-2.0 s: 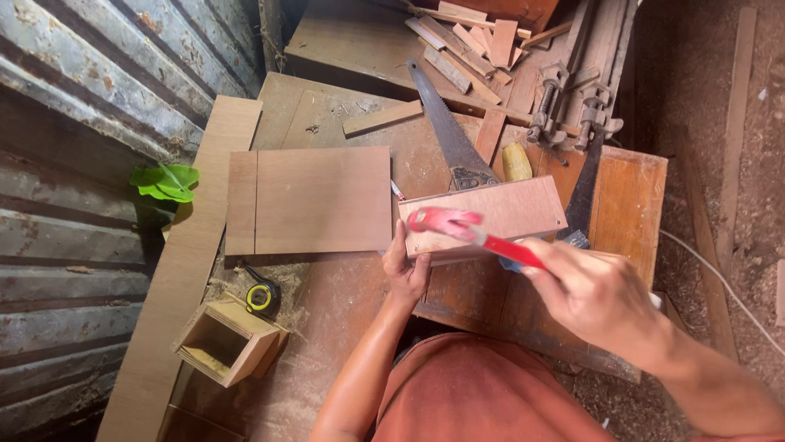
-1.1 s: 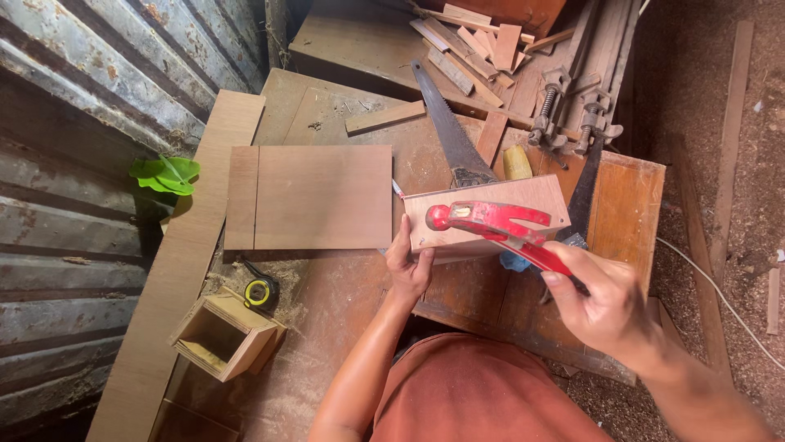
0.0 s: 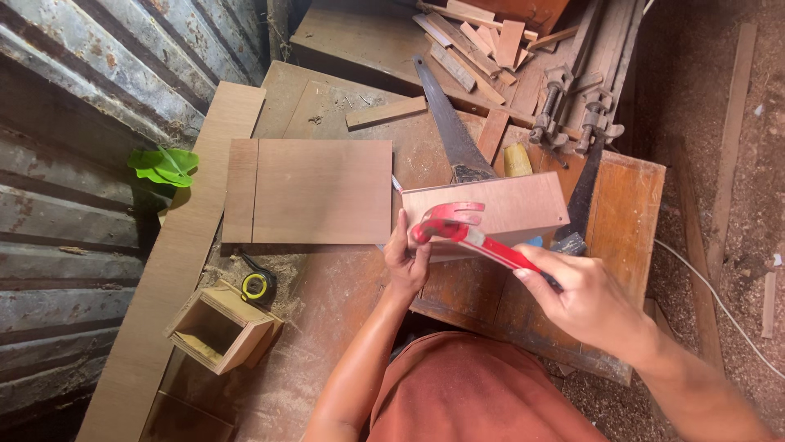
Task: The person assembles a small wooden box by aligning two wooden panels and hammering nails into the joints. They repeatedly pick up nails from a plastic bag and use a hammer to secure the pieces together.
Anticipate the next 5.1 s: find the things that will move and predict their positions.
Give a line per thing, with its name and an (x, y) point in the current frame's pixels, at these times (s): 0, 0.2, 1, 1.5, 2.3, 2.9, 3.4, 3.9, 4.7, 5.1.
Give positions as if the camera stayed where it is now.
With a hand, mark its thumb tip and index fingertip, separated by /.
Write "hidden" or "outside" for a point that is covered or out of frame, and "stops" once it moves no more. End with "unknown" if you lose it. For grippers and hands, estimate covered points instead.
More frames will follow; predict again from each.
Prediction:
red claw hammer: (505, 254) (532, 245) (496, 256) (502, 254) (575, 223) (516, 233) (554, 216) (488, 253) (599, 223) (567, 226)
right hand: (523, 275)/(517, 251) (543, 261)/(534, 239) (518, 275)/(513, 251) (521, 273)/(516, 247) (576, 238)/(570, 213) (527, 251)/(516, 234) (564, 237)/(556, 217) (503, 275)/(490, 267) (599, 246)/(594, 217) (568, 238)/(560, 218)

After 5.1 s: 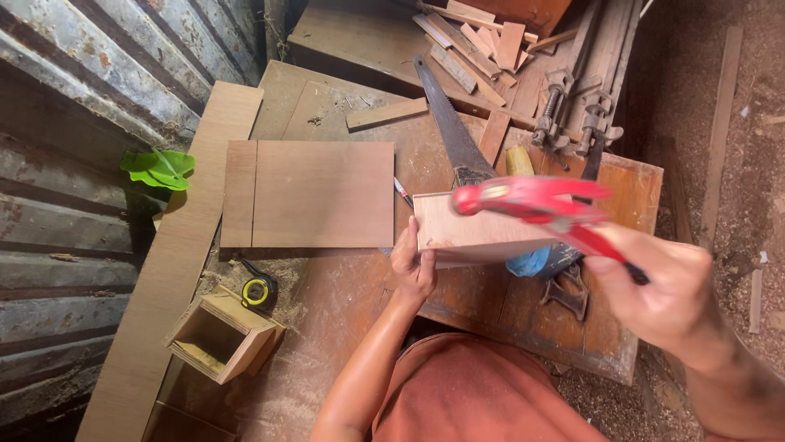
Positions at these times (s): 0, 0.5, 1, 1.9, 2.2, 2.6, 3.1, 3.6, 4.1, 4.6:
red claw hammer: (589, 239) (615, 242) (558, 256) (591, 265) (526, 268) (556, 265) (543, 256) (623, 246) (599, 258) (567, 267)
left hand: (431, 248)/(413, 216) (441, 256)/(433, 240) (432, 247)/(435, 233) (458, 261)/(448, 245) (457, 260)/(448, 248) (447, 258)/(443, 241) (448, 258)/(445, 246) (455, 269)/(432, 235) (454, 257)/(446, 246) (445, 257)/(443, 241)
right hand: (590, 251)/(582, 231) (616, 258)/(612, 230) (567, 273)/(564, 247) (597, 278)/(591, 252) (532, 285)/(530, 262) (565, 282)/(557, 258) (551, 275)/(545, 254) (630, 268)/(626, 245) (597, 273)/(589, 250) (574, 283)/(569, 259)

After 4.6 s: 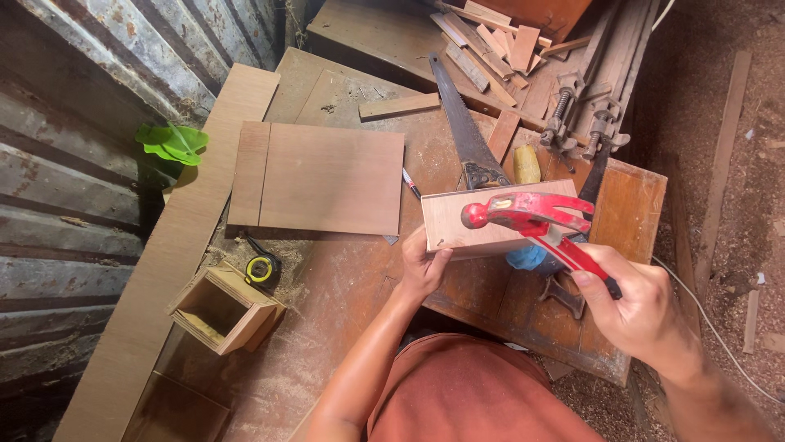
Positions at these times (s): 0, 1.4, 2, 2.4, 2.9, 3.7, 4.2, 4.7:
red claw hammer: (572, 255) (521, 259) (523, 258) (531, 253) (512, 266) (595, 242) stops
left hand: (452, 245)/(450, 230) (450, 243)/(450, 228) (461, 236)/(453, 226) (456, 233)/(449, 221) (460, 237)/(450, 227) (456, 232)/(443, 221) stops
right hand: (578, 271)/(575, 249) (539, 282)/(539, 257) (536, 277)/(531, 254) (538, 269)/(537, 249) (527, 286)/(529, 265) (593, 256)/(593, 234) (594, 252)/(593, 236) (592, 250)/(589, 230)

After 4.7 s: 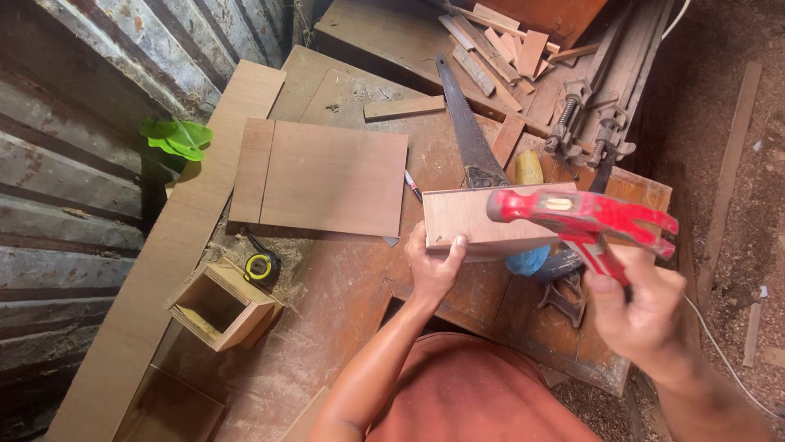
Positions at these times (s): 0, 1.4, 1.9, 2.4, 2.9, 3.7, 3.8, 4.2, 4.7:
red claw hammer: (597, 255) (575, 236) (563, 246) (573, 236) (568, 232) (515, 254) (544, 252) (516, 254) (507, 249)
right hand: (595, 266)/(593, 245) (575, 245)/(568, 234) (557, 256)/(558, 249) (566, 244)/(561, 234) (562, 244)/(563, 225) (519, 269)/(530, 263) (538, 265)/(548, 245) (526, 270)/(535, 262) (514, 264)/(529, 262)

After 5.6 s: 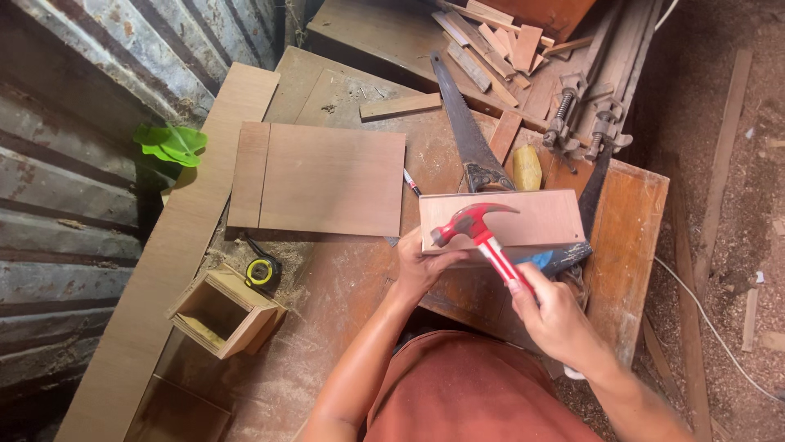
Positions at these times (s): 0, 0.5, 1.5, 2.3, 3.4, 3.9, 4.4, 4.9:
red claw hammer: (503, 264) (512, 264) (503, 269) (529, 266) (497, 283) (554, 272) (586, 276) (623, 296)
partly assembled plywood box: (500, 225) (489, 219) (482, 212) (483, 221) stops
left hand: (467, 253)/(453, 228) (459, 247)/(445, 229) (451, 247)/(441, 234) (454, 253)/(444, 240) (447, 248)/(443, 237) (453, 254)/(447, 238) stops
right hand: (512, 286)/(511, 287) (522, 286)/(511, 293) (510, 291)/(500, 297) (526, 287)/(514, 285) (510, 305)/(516, 284) (550, 272)/(549, 257) (580, 284)/(583, 257) (611, 299)/(619, 277)

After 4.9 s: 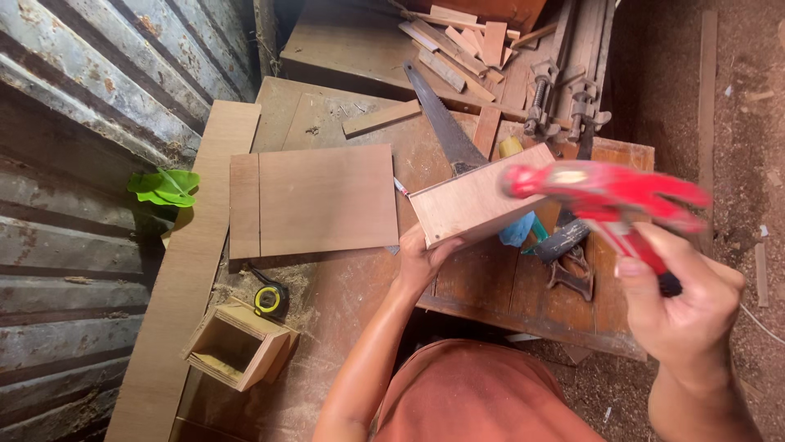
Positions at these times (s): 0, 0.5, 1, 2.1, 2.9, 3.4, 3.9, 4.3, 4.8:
red claw hammer: (629, 243) (557, 247) (518, 254) (610, 227) (566, 212) (561, 215) (590, 211) (618, 235) (610, 254)
partly assembled plywood box: (485, 200) (487, 201) (488, 202) (515, 261) (539, 263) (528, 264) (531, 255) stops
left hand: (461, 239)/(453, 224) (459, 241)/(452, 229) (461, 245)/(453, 228) (438, 232)/(448, 228) (441, 206)/(475, 207) (428, 223)/(464, 214) (466, 216)/(471, 221) (520, 194)/(515, 195) (530, 241)/(531, 230)
right hand: (618, 248)/(622, 226) (552, 257)/(556, 234) (519, 262)/(519, 244) (601, 249)/(597, 239) (575, 228)/(571, 203) (569, 228)/(560, 198) (591, 224)/(589, 207) (611, 256)/(614, 248) (601, 264)/(597, 269)

